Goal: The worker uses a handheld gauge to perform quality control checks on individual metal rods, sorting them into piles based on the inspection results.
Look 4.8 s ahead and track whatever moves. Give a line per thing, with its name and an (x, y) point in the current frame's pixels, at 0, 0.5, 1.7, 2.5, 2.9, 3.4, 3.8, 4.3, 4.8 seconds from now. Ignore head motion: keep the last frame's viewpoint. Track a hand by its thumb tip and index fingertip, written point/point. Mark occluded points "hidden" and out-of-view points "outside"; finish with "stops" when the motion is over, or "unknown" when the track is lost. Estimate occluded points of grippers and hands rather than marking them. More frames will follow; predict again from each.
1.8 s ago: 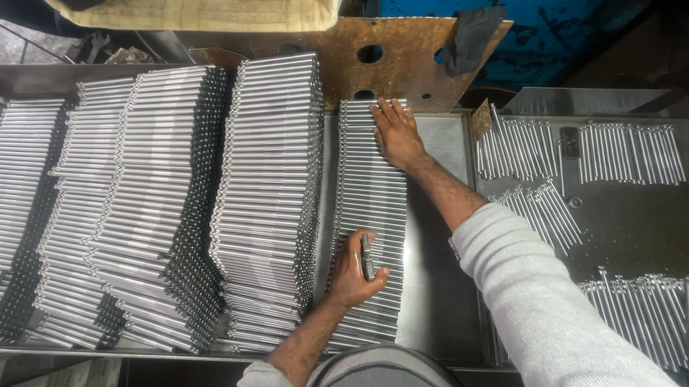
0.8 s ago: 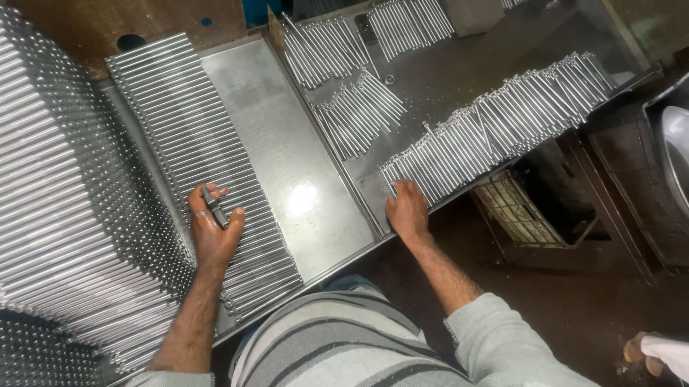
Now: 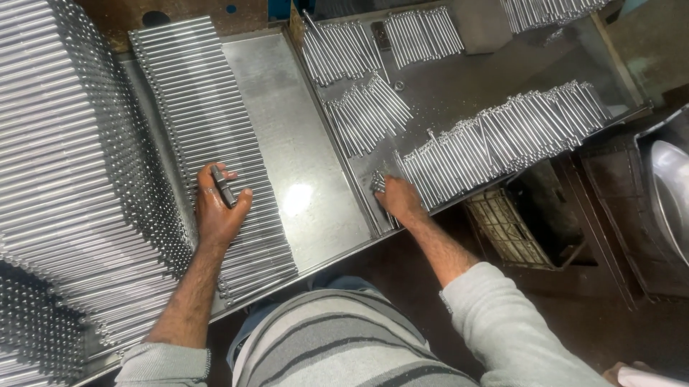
flat metal gauge with holes: (224, 187) (194, 199) (229, 286) (226, 279) (227, 275) (227, 270) (223, 274) (227, 273) (228, 268)
bunch of steel rods: (385, 183) (339, 187) (236, 243) (256, 238) (240, 220) (245, 232) (239, 225) (241, 224) (238, 234)
left hand: (248, 193)/(221, 168) (221, 201)/(195, 179) (191, 259)/(221, 259) (209, 257)/(223, 264) (200, 245)/(230, 253) (199, 242)/(231, 245) (179, 245)/(226, 244) (170, 251)/(230, 243) (171, 248)/(227, 241)
right hand: (375, 199)/(383, 192) (332, 181)/(333, 168) (252, 255)/(242, 251) (255, 257)/(266, 259) (265, 221)/(250, 216) (257, 243)/(259, 239) (253, 237)/(255, 235) (262, 230)/(256, 229) (247, 248)/(248, 248)

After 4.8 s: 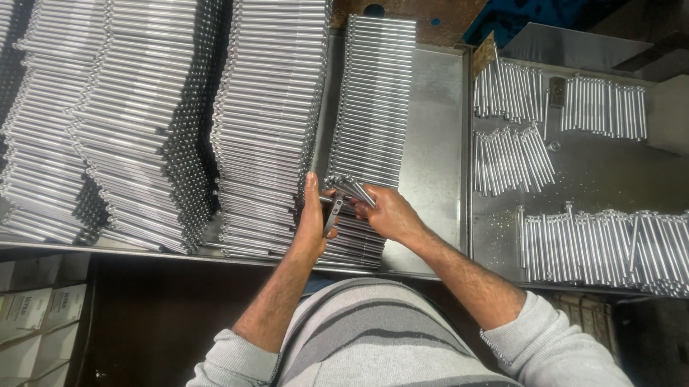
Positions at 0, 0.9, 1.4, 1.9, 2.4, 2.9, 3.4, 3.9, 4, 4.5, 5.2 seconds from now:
flat metal gauge with holes: (334, 214) (340, 212) (317, 219) (330, 215) (331, 220) (329, 221) (320, 228) (329, 219) (331, 218) (317, 217) (321, 221)
bunch of steel rods: (354, 191) (357, 191) (494, 163) (385, 177) (351, 194) (358, 195) (356, 208) (354, 178) (350, 191) (366, 192) (363, 197)
left hand: (308, 175)/(340, 194) (315, 170)/(343, 192) (288, 183)/(333, 202) (315, 178)/(345, 194) (336, 193)/(336, 204) (328, 188)/(342, 203) (324, 199)/(329, 211) (324, 179)/(334, 196) (327, 182)/(339, 195) (308, 181)/(326, 195) (318, 194)/(336, 202)
right hand: (355, 207)/(356, 207) (353, 210)/(355, 209) (476, 167)/(477, 163) (379, 193)/(387, 186) (343, 211)/(347, 215) (356, 209)/(361, 214) (346, 216)/(355, 223) (363, 193)/(359, 189) (353, 206)/(352, 208) (365, 208)/(367, 204) (357, 214)/(362, 218)

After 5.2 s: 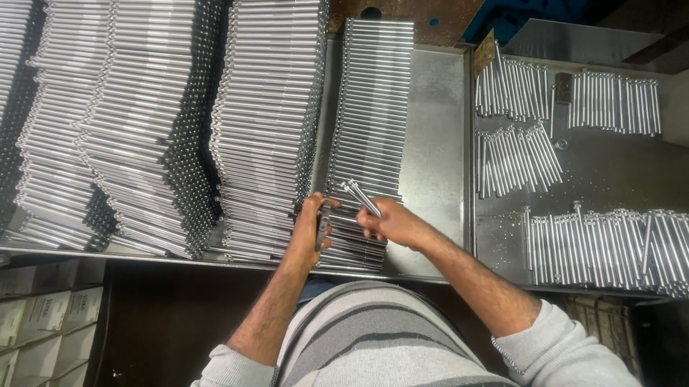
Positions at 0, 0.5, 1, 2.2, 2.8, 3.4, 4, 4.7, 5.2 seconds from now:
flat metal gauge with holes: (322, 226) (334, 220) (327, 216) (335, 216) (327, 217) (330, 182) (338, 168) stops
bunch of steel rods: (364, 201) (347, 200) (360, 201) (345, 206) (342, 207) hidden hidden hidden hidden
left hand: (318, 198)/(337, 207) (330, 186)/(339, 202) (324, 185)/(342, 198) (306, 177)/(351, 191) (294, 178)/(343, 194) (341, 172)/(333, 164) (357, 178)/(347, 154) (351, 179)/(340, 145) (358, 175)/(348, 149)
right hand: (358, 219)/(363, 222) (359, 213)/(352, 216) (359, 212)/(359, 222) (346, 212)/(347, 220) (354, 210)/(353, 222) (366, 203)/(399, 166) (371, 100)/(359, 82) (425, 75)/(434, 66) (492, 231)/(523, 232)

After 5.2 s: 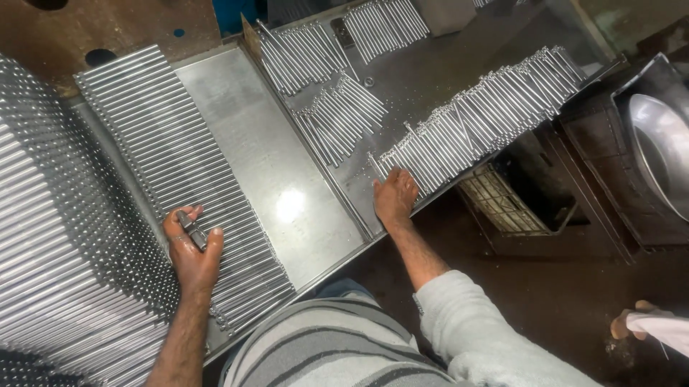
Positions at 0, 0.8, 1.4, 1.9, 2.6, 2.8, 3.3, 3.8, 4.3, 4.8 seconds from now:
flat metal gauge with holes: (192, 230) (192, 228) (177, 234) (140, 286) (206, 279) (197, 299) (184, 302) (194, 301) stops
bunch of steel rods: (393, 172) (377, 183) (371, 195) (283, 207) (172, 279) (162, 291) (186, 279) (164, 269) (151, 279) (160, 283)
left hand: (219, 225)/(189, 208) (216, 223)/(186, 206) (205, 233)/(172, 214) (153, 275)/(131, 253) (186, 274)/(198, 273) (167, 276)/(190, 277) (160, 284)/(182, 282) (159, 278)/(197, 270) (149, 280)/(189, 275) (128, 297)/(194, 280)
right hand: (374, 183)/(396, 168) (364, 193)/(387, 174) (360, 186)/(379, 179) (281, 211)/(279, 202) (204, 273)/(209, 272) (209, 277)/(216, 275) (226, 272)/(230, 271) (224, 237)/(218, 236) (215, 252)/(220, 251) (219, 266)/(221, 264)

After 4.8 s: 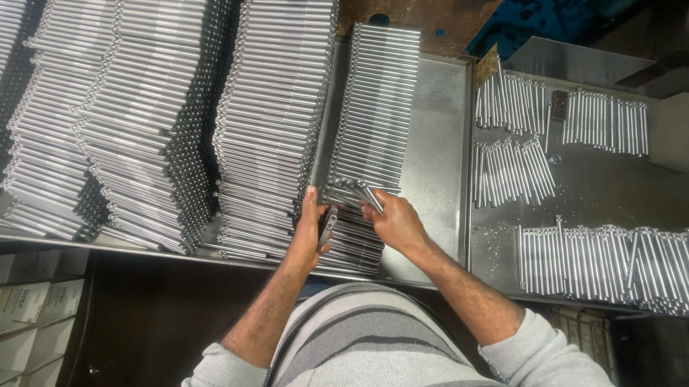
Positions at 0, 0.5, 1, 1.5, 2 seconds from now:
bunch of steel rods: (362, 195) (356, 199) (493, 168) (430, 164) (352, 192)
left hand: (304, 189)/(337, 211) (305, 180)/(340, 202) (295, 189)/(333, 209) (315, 187)/(343, 204) (334, 194)/(347, 203)
right hand: (364, 215)/(366, 215) (353, 218)/(355, 219) (475, 173)/(477, 171) (429, 177)/(431, 168) (345, 209)/(348, 214)

